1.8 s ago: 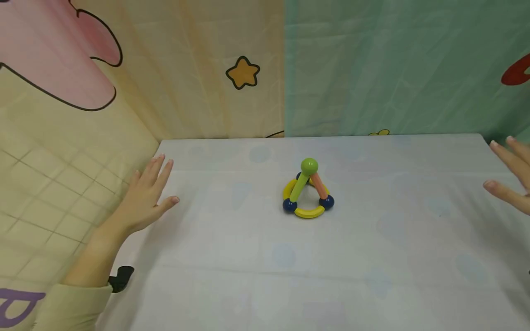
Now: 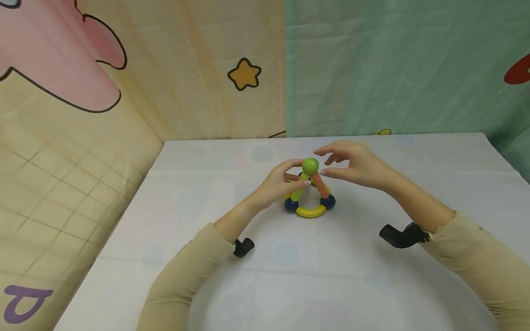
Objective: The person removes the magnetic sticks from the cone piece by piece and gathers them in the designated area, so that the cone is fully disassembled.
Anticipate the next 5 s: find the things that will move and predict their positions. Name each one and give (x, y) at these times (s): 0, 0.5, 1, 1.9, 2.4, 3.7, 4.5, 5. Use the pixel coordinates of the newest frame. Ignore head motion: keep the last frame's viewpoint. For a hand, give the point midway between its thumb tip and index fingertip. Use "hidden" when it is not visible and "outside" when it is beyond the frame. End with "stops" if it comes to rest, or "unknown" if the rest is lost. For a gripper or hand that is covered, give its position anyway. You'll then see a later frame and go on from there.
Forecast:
green magnetic ball: (310, 166) (310, 166) (310, 167) (310, 168) (313, 166) (350, 162) (366, 167) (365, 164)
right hand: (318, 165) (305, 170) (303, 172) (304, 172) (307, 169) (343, 164) (362, 168) (359, 165)

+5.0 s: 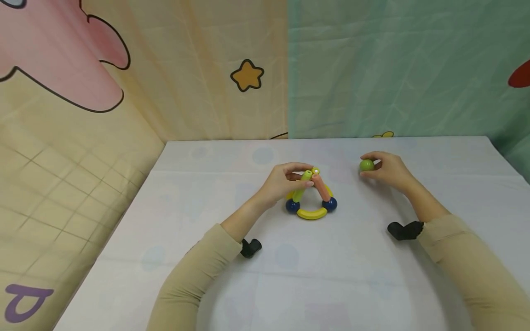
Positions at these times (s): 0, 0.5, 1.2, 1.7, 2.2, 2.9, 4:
left hand: (311, 176) (311, 176) (311, 176) (309, 177) (295, 184) (294, 196) (293, 193)
right hand: (361, 167) (360, 163) (360, 162) (364, 159) (361, 162) (332, 192) (321, 197)

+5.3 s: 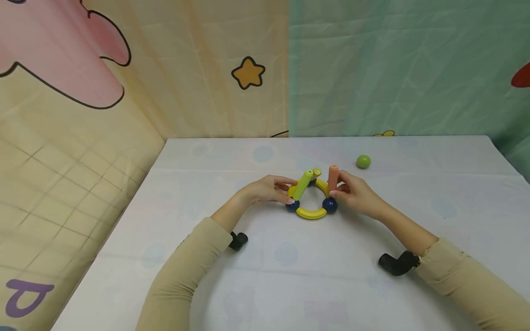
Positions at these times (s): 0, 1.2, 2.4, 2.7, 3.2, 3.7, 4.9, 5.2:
orange magnetic stick: (333, 179) (364, 160) (385, 160) (383, 157) (379, 156) (376, 159) stops
right hand: (329, 188) (359, 172) (385, 168) (383, 166) (380, 165) (379, 165) (367, 173) (336, 189)

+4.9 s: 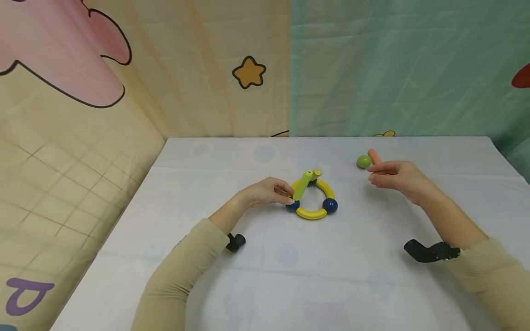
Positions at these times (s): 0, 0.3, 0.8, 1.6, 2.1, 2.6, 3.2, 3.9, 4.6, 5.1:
lime green magnetic stick: (302, 186) (302, 186) (302, 186) (303, 186) (305, 189) (312, 193) (339, 186) (363, 177) (383, 171) (396, 164)
right hand: (368, 174) (337, 189) (309, 193) (295, 193) (295, 195) (305, 197) (333, 193) (359, 183) (381, 175) (396, 167)

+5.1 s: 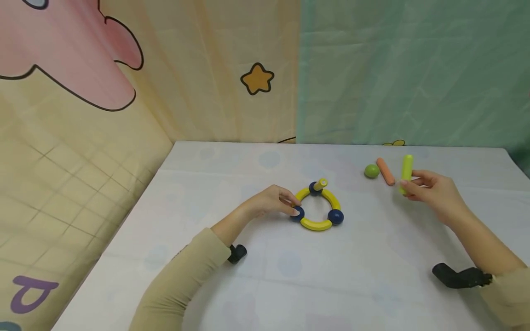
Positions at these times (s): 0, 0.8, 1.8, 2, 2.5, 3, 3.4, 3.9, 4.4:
lime green magnetic stick: (406, 174) (409, 170) (400, 167) stops
left hand: (298, 211) (298, 211) (298, 211) (298, 211) (298, 211) (298, 207) (300, 200) (306, 189) (316, 186)
right hand: (406, 177) (408, 172) (399, 171) (399, 171) (398, 171) (399, 165) (386, 163) (347, 176) (323, 186)

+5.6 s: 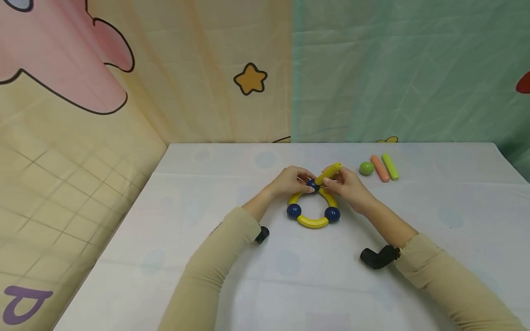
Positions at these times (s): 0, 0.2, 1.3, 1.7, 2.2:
straight yellow magnetic stick: (329, 173) (330, 173) (359, 161) (370, 159) (388, 157)
right hand: (323, 176) (325, 175) (354, 162) (364, 160) (383, 158)

